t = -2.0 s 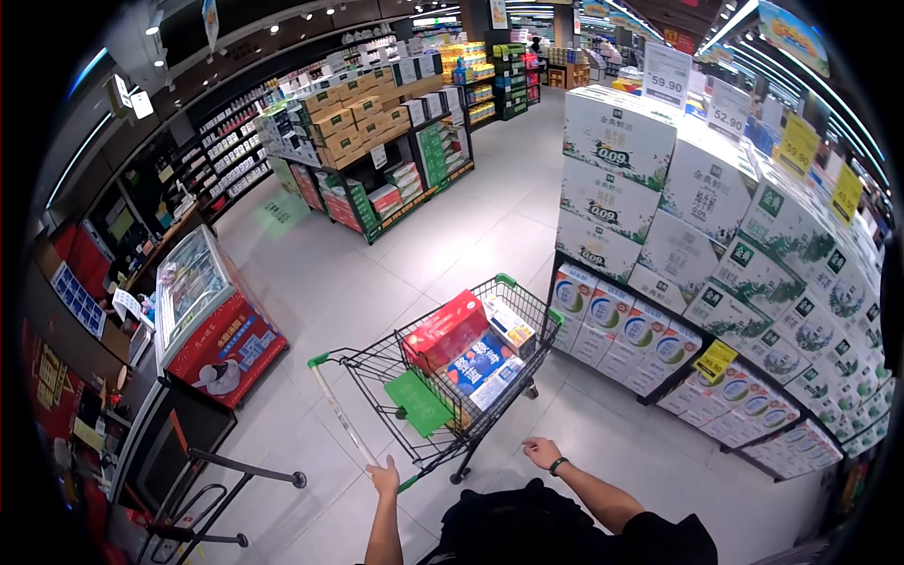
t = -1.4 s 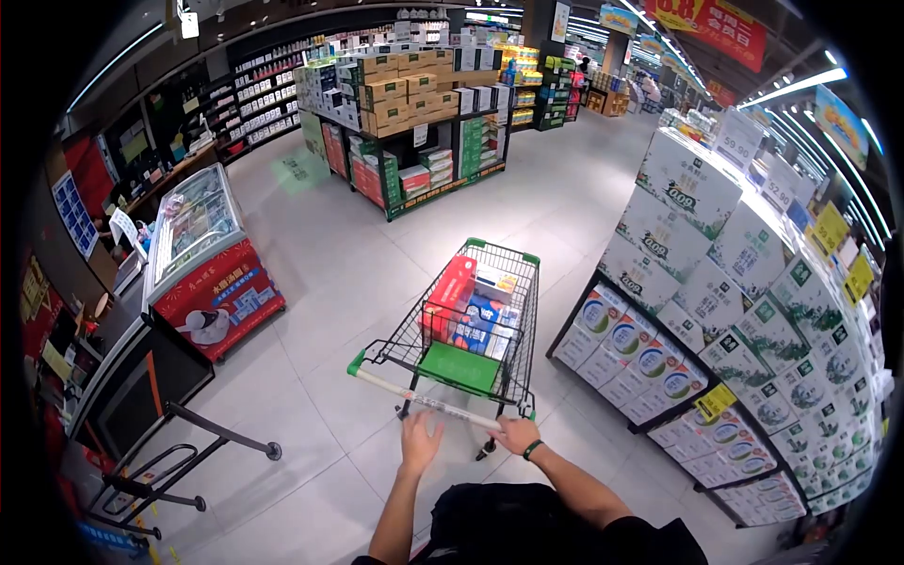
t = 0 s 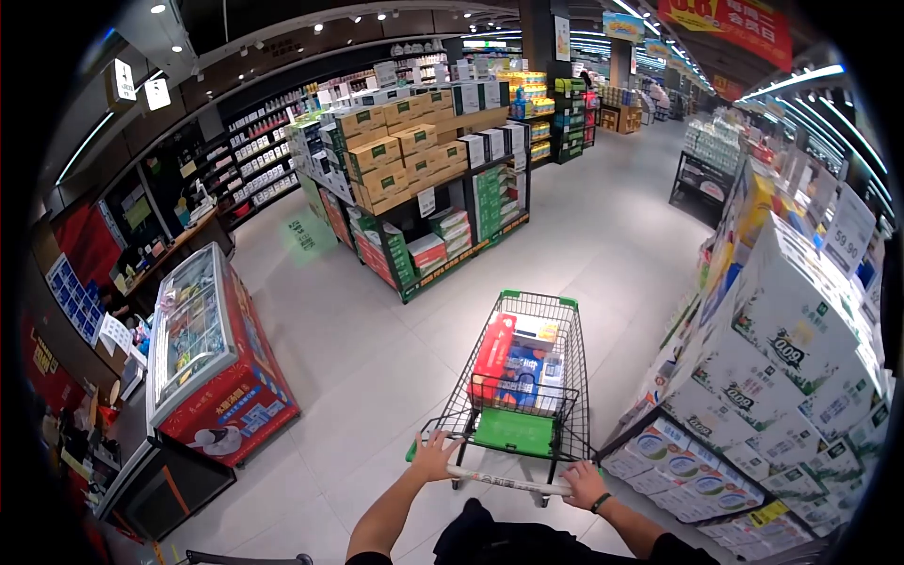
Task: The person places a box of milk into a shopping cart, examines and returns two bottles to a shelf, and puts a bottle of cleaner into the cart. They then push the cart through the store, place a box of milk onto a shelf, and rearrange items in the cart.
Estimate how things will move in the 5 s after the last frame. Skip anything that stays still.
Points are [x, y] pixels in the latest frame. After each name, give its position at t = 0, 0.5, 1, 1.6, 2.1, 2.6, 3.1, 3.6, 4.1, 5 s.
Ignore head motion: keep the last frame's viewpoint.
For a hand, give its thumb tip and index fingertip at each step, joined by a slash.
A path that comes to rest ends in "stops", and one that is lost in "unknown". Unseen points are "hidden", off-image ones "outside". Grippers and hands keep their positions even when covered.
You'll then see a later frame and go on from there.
black wire shopping cart with green trim: [517, 390] [531, 329] [562, 290] [600, 250] [616, 226] [627, 212] [642, 206] [656, 202] [668, 201] [695, 209]
left hand: [461, 474]/[460, 441] [464, 406]/[475, 388] [492, 343]/[501, 335] [539, 283]/[544, 279] [562, 247]/[567, 245] [579, 223]/[585, 223] [597, 211]/[601, 212] [613, 200]/[616, 203] [627, 196]/[631, 199] [660, 195]/[663, 198]
right hand: [562, 499]/[563, 478] [558, 443]/[559, 425] [573, 387]/[577, 376] [604, 320]/[607, 312] [616, 279]/[619, 273] [623, 254]/[627, 251] [633, 238]/[637, 237] [643, 226]/[646, 225] [650, 220]/[655, 220] [669, 214]/[673, 216]

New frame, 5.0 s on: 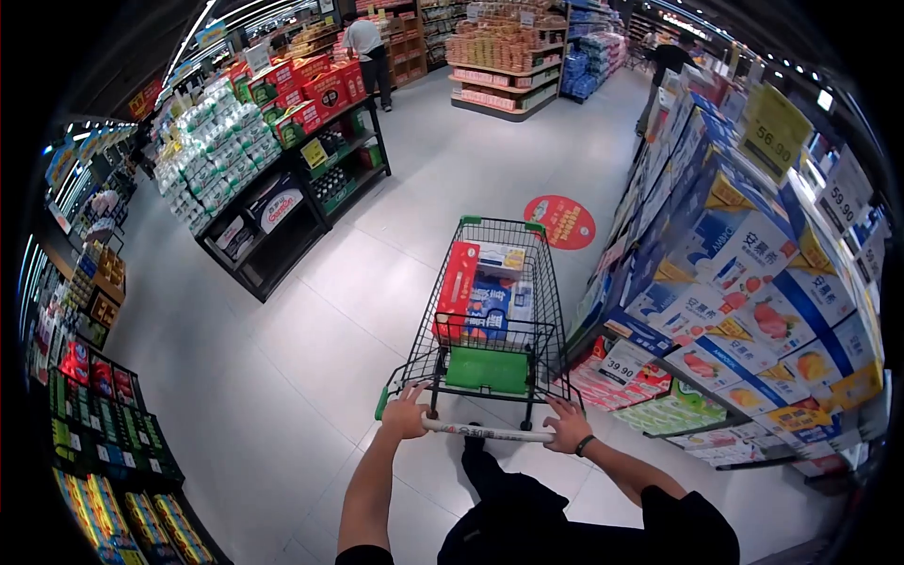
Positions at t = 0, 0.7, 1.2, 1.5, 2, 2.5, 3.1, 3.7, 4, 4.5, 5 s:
black wire shopping cart with green trim: [489, 321] [506, 266] [530, 235] [544, 223] [565, 208] [586, 205] [592, 206] [590, 198] stops
red milk box: [456, 288] [456, 288] [456, 288] [456, 288] [456, 288] [456, 288] [456, 288] [456, 288] [580, 167] stops
left hand: [426, 430]/[428, 418] [427, 320]/[432, 313] [465, 259]/[470, 253] [485, 233]/[490, 229] [525, 206]/[524, 204] [551, 198]/[546, 201] [544, 145]/[547, 154] [538, 139]/[538, 145] [550, 123]/[549, 129] [581, 153]/[595, 156] [581, 148]/[596, 156]
right hand: [547, 443]/[547, 427] [535, 353]/[538, 339] [555, 291]/[559, 282] [569, 268]/[573, 261] [594, 243]/[596, 240] [584, 213]/[589, 211] [588, 215]/[609, 211] [594, 154]/[602, 153] [576, 150]/[589, 151] [576, 165]/[586, 164] [573, 153]/[589, 154]

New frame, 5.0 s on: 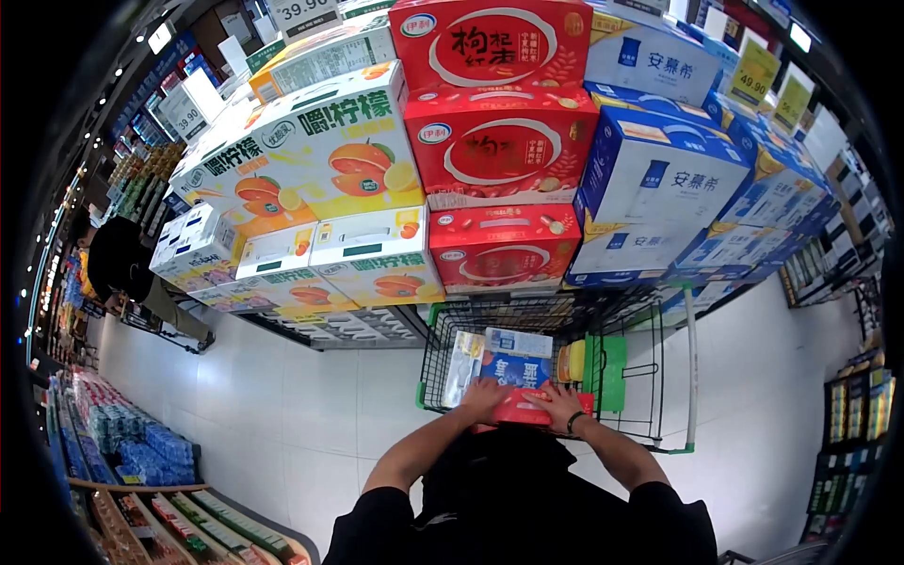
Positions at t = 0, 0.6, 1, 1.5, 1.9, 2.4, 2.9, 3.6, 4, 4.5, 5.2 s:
black wire shopping cart with green trim: [544, 367] [544, 367] [544, 367] [544, 367] [544, 367] [544, 367] [547, 373] [543, 377] [537, 388] [525, 404] [521, 413]
red milk box: [530, 405] [503, 308] [493, 165] [508, 178] [505, 171] [503, 169] [503, 184] [503, 184] [503, 184] [503, 184] hidden
white and yellow milk box: [463, 367] [463, 367] [463, 367] [463, 367] [463, 367] [463, 367] [463, 367] [463, 367] [461, 387] [448, 395] [447, 419]
left hand: [495, 422]/[510, 384] [426, 353]/[446, 288] [403, 228]/[402, 142] [432, 212]/[445, 143] [430, 185]/[443, 125] [428, 182]/[439, 124] [446, 393]/[441, 373] [480, 438]/[466, 425] [473, 420]/[450, 398] [462, 419]/[425, 401] [446, 440]/[421, 421]
right hand: [545, 427]/[527, 397] [552, 367]/[508, 300] [563, 209]/[480, 135] [567, 211]/[503, 148] [563, 178]/[506, 119] [558, 161]/[519, 121] [691, 349]/[710, 336] [674, 399]/[696, 385] [671, 404]/[688, 394] [667, 407]/[680, 398] [661, 405]/[677, 396]

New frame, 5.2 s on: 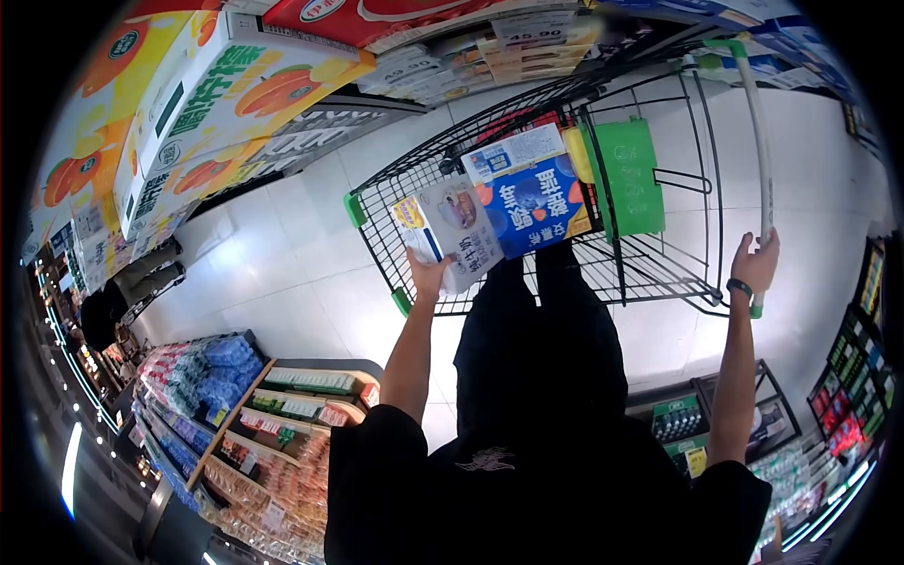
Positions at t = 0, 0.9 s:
left hand: [453, 259]/[415, 240] [464, 279]/[435, 257]

